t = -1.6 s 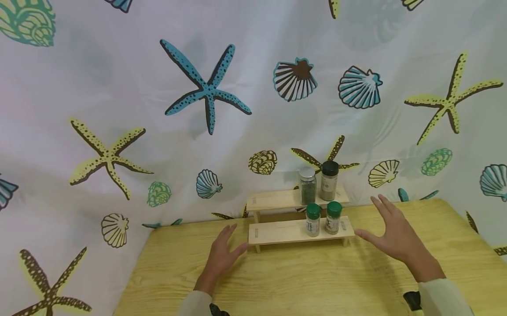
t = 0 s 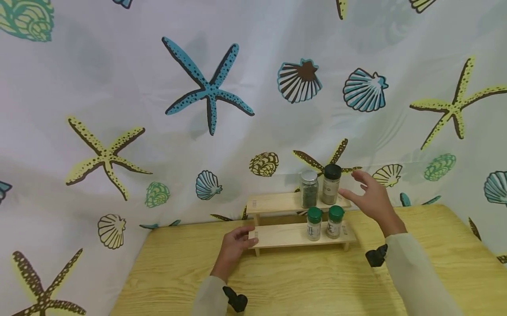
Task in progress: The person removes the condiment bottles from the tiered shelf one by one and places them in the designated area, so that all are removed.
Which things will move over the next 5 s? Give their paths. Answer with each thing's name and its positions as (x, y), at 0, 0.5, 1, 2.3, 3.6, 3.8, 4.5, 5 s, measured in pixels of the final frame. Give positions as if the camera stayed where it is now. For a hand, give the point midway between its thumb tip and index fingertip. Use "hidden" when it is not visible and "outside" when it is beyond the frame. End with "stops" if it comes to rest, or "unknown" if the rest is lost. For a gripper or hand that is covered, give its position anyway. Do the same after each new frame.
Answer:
black-lidded spice bottle: (331, 184) (331, 184) (331, 183) (365, 184) (398, 228) (398, 230) (401, 235) (400, 234)
right hand: (323, 177) (314, 176) (309, 180) (341, 180) (370, 218) (370, 220) (373, 224) (368, 200)

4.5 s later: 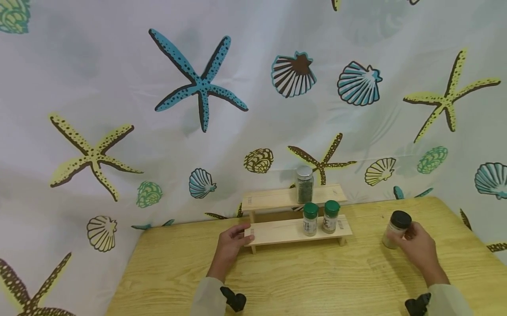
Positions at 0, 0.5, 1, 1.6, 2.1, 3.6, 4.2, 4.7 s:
silver-lidded glass herb jar: (304, 185) (304, 185) (304, 185) (304, 185) (305, 186) (306, 180) (326, 166) (369, 164)
right hand: (368, 219) (363, 194) (335, 171) (303, 172) (287, 176) (285, 171) (305, 157) (344, 154)

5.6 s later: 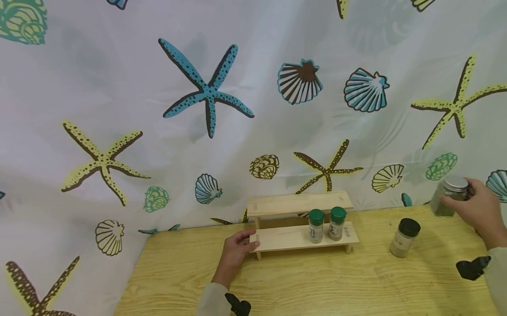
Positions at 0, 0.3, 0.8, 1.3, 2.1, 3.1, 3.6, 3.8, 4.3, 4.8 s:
silver-lidded glass herb jar: (448, 196) (452, 210) (445, 228) (432, 239) stops
right hand: (417, 183) (422, 196) (415, 211) (405, 219) (400, 219) (377, 189) (337, 196) (325, 203) (314, 211) (313, 213)

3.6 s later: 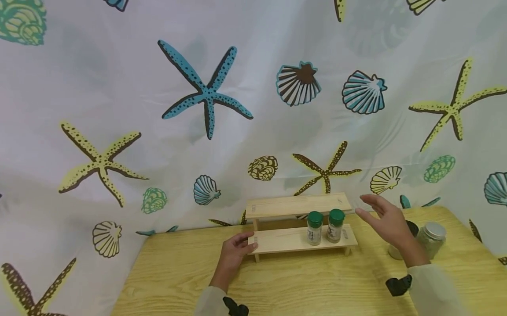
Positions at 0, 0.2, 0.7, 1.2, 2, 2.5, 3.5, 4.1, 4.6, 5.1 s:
small green-capped spice bottle: (335, 225) (335, 225) (335, 225) (335, 225) (354, 216) (381, 226) (416, 253) (418, 264) stops
right hand: (335, 198) (323, 205) (313, 213) (312, 215) (328, 208) (353, 216) (384, 239) (386, 247) (386, 248) (394, 236)

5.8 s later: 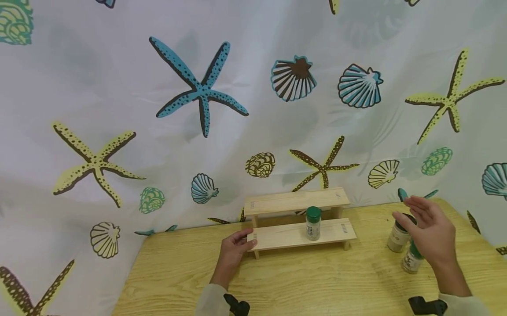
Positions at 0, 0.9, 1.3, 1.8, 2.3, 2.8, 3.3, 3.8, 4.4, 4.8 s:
small green-capped spice bottle: (313, 223) (313, 223) (313, 223) (313, 223) (323, 223) (352, 224) (385, 208) (423, 213) (448, 228) (441, 239)
right hand: (373, 199) (304, 204) (292, 211) (291, 215) (300, 215) (327, 217) (357, 204) (391, 204) (418, 218) (413, 226)

